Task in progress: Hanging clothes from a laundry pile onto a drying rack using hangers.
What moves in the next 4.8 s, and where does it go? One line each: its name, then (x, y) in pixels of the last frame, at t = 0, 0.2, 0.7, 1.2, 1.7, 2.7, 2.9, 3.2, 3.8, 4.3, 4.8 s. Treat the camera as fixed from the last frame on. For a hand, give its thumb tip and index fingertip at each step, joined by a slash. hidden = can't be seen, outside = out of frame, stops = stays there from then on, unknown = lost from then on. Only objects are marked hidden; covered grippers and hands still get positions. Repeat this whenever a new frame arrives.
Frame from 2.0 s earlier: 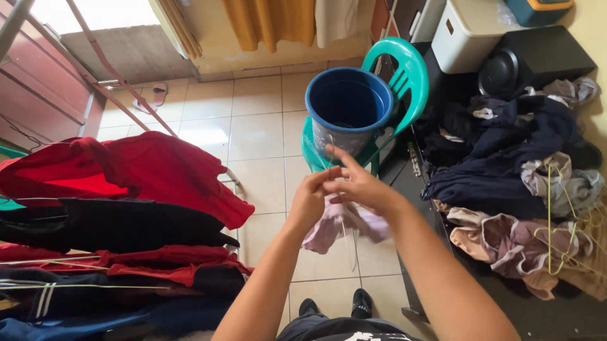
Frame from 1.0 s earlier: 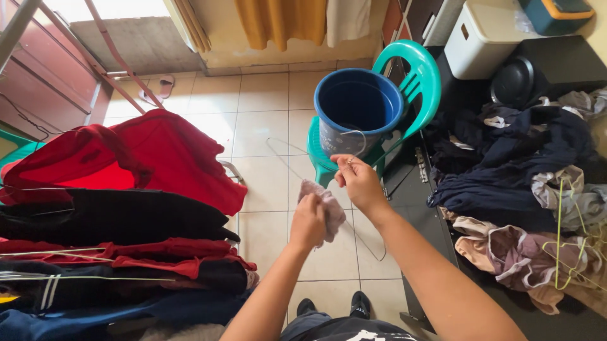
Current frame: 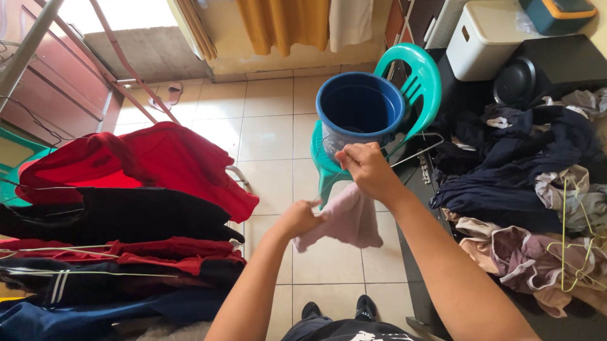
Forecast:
pale pink cloth: (345, 218) (334, 218) (319, 228) (330, 216) (328, 213) (326, 231) (330, 221) (322, 231) (334, 237) (358, 197) (347, 218)
thin silver wire hanger: (379, 169) (380, 169) (360, 168) (358, 165) (337, 176) (370, 222) (372, 232) (376, 232) (362, 237) (361, 221) (340, 178)
left hand: (326, 220)/(319, 203) (326, 215)/(322, 217) (306, 211)/(302, 212) (303, 198)/(303, 203) (283, 211)/(282, 210) (319, 199)/(321, 192) (320, 198)/(323, 189) (312, 224)/(315, 222) (319, 213)/(318, 215) (356, 266)/(347, 219) (319, 199)/(344, 198)
right hand: (339, 155)/(344, 164) (339, 153)/(344, 146) (340, 188)/(349, 191) (346, 185)/(330, 190) (379, 163)/(385, 158) (342, 181)/(335, 169) (356, 174)/(355, 161) (356, 180)/(356, 171) (350, 177)/(348, 161) (379, 160)/(384, 151) (359, 172)/(355, 162)

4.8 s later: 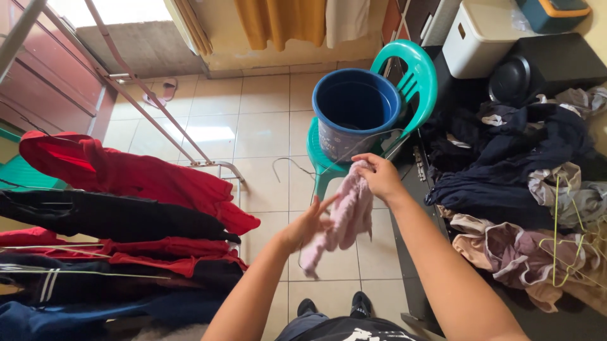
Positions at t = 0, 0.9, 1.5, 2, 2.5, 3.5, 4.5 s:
pale pink cloth: (343, 216) (331, 234) (311, 229) (307, 184) (228, 142) hidden (165, 136)
thin silver wire hanger: (337, 175) (318, 197) (315, 189) (291, 133) (166, 72) hidden (85, 132)
left hand: (316, 197)/(340, 196) (308, 200)/(320, 227) (296, 185)/(290, 184) (249, 175)/(240, 164) (97, 119)/(51, 120) (29, 93)/(29, 94) outside
right hand: (355, 169)/(351, 159) (379, 182)/(376, 174) (328, 176)/(334, 184) (307, 126)/(308, 132) (174, 78)/(161, 69) (87, 73)/(86, 76) outside

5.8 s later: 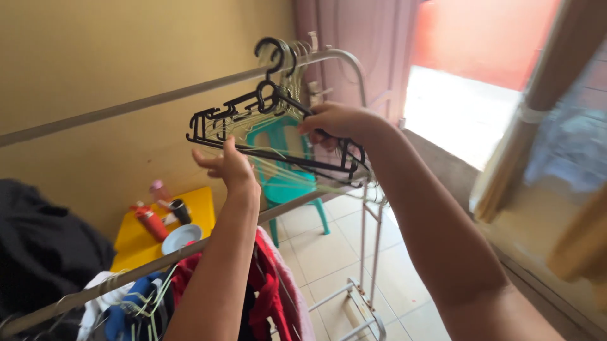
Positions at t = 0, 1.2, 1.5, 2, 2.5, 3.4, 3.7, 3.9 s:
bunch of black and green hangers: (275, 133) outside hidden outside outside outside outside outside
left hand: (233, 138)/(195, 144) outside outside unknown

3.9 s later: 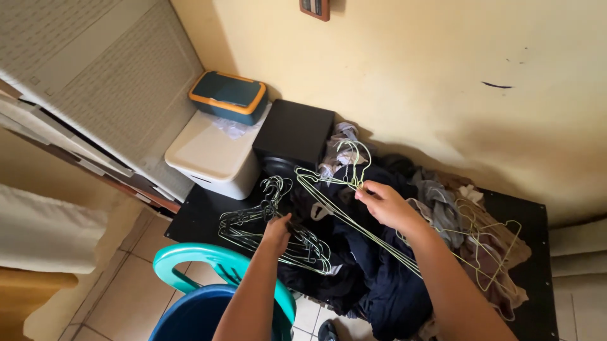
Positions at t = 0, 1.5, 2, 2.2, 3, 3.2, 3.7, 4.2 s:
bunch of black and green hangers: (273, 235) (285, 235) stops
bunch of light green wire hangers: (356, 204) (303, 204) (306, 191) (307, 190) (324, 197) stops
thin silver wire hanger: hidden (245, 215) (261, 223) (267, 214) (374, 194) (422, 200) (504, 247) (503, 235)
small dark navy shirt: (394, 289) (394, 289) (394, 289) (394, 289) (394, 289) (394, 289) (394, 289) (405, 278)
left hand: (288, 215)/(289, 210) (250, 197)/(250, 191) (258, 189)/(257, 179) (261, 185)/(261, 176) (359, 162)/(360, 154) (384, 168)/(383, 169) (383, 216)/(378, 192) (419, 272)/(408, 254)
right hand: (358, 194)/(359, 202) (311, 189)/(309, 196) (316, 171)/(316, 168) (316, 174)/(320, 169) (354, 181)/(347, 155) (423, 164)/(406, 165) (458, 237)/(464, 218) (470, 229)/(462, 205)

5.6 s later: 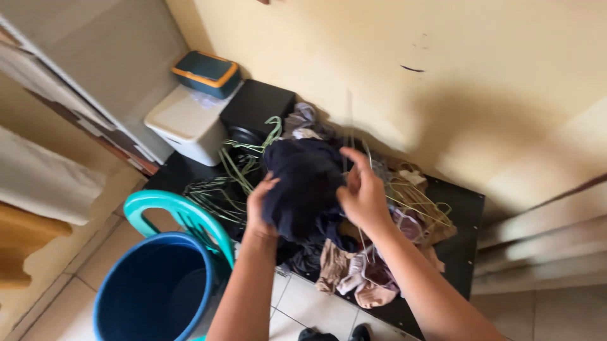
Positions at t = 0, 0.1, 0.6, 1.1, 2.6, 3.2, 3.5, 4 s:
thin silver wire hanger: (355, 189) (323, 171) (290, 225) (276, 293) outside (327, 338) outside outside
small dark navy shirt: (303, 188) (299, 195) (248, 193) outside outside outside outside outside
left hand: (273, 183)/(277, 171) (278, 178)/(291, 163) (234, 243)/(214, 203) outside outside outside outside outside
right hand: (344, 194)/(344, 154) (325, 210)/(319, 165) (272, 179)/(266, 178) (217, 273)/(208, 279) outside (291, 333)/(298, 339) (295, 337)/outside outside

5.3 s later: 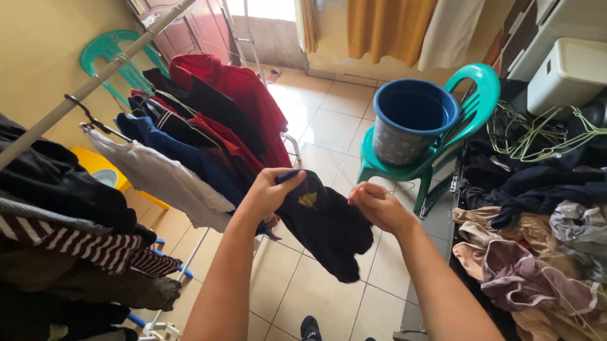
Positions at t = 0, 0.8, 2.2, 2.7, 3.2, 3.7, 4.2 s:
thin silver wire hanger: hidden (304, 200) (332, 201) (329, 194) (321, 199) (219, 194) (92, 141)
small dark navy shirt: (324, 223) (286, 229) (317, 230) (330, 234) (331, 248) (243, 258) (139, 205)
left hand: (306, 177)/(305, 185) (255, 179)/(254, 180) (253, 186)/(254, 188) (291, 201)/(288, 200) (274, 222)/(271, 220) (165, 231)/(146, 218) (99, 196)/(102, 181)
right hand: (363, 191)/(357, 197) (330, 204)/(329, 211) (340, 196)/(336, 199) (383, 202)/(381, 189) (384, 196)/(382, 189) (273, 192)/(272, 188) (136, 155)/(137, 152)

